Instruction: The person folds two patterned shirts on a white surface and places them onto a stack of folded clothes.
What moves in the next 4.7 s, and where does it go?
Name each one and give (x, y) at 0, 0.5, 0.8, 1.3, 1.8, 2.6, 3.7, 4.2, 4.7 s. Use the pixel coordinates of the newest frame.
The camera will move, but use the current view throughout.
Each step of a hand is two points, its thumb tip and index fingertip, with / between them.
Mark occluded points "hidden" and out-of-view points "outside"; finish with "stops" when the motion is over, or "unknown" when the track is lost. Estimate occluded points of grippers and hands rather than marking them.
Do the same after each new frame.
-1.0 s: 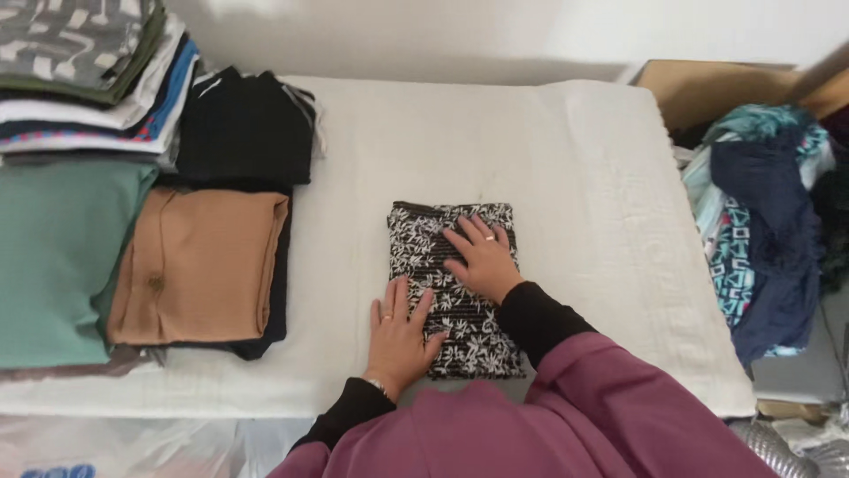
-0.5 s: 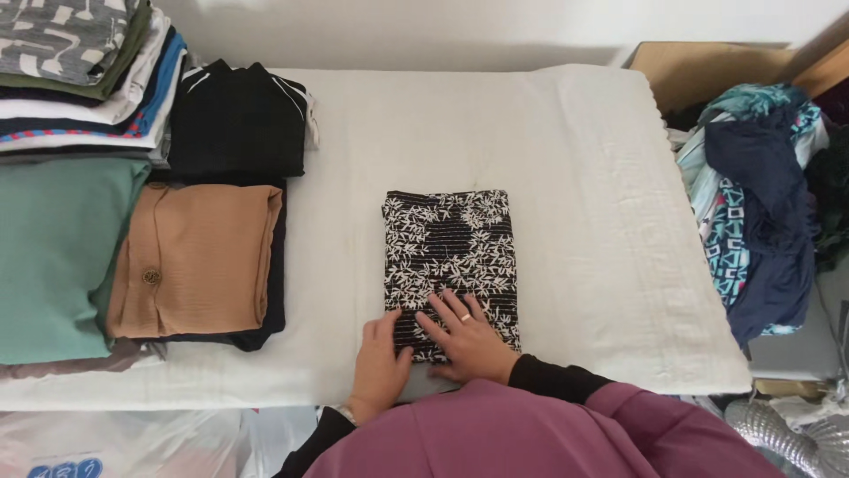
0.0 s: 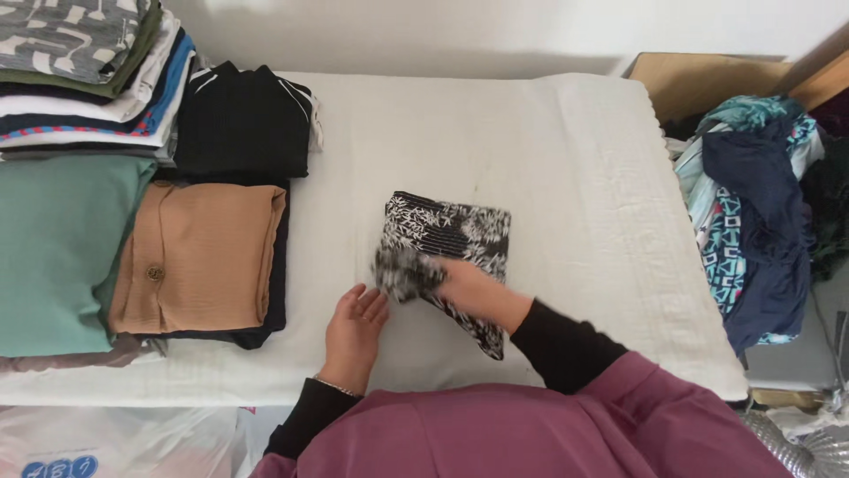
black and white leaf-patterned shirt: (446, 260) (487, 247) (490, 259) (493, 285) (484, 285) (490, 278) (439, 317) (428, 326) (292, 235)
left hand: (353, 296)/(364, 286) (388, 253)/(395, 256) (431, 292)/(405, 279) (426, 270)/(414, 254) (396, 249)/(393, 250) (469, 300)/(448, 269) (363, 345)/(364, 334) (345, 320)/(360, 319) (164, 228)/(185, 190)
right hand: (441, 300)/(419, 274) (558, 209)/(554, 209) (557, 261)/(563, 255) (567, 229)/(558, 226) (544, 220)/(546, 218) (552, 273)/(554, 244) (500, 336)/(526, 325) (492, 335)/(520, 330) (379, 248)/(391, 215)

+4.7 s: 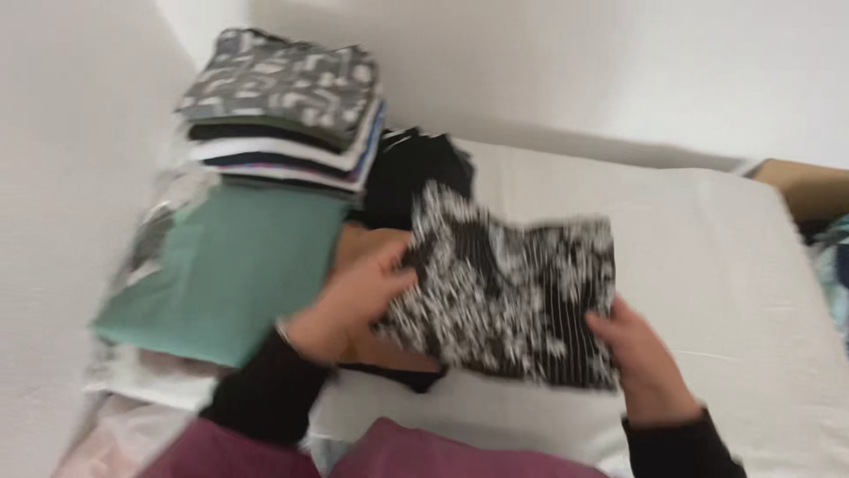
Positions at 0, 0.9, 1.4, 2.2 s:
black and white leaf-patterned shirt: (504, 292) (284, 80) (265, 69) (265, 69)
left hand: (415, 273)/(424, 240) (210, 84)/(201, 60) (266, 35)/(256, 17) (283, 84)/(268, 59)
right hand: (585, 318)/(584, 286) (321, 99)/(356, 92) (281, 63)/(284, 34) (357, 190)/(359, 151)

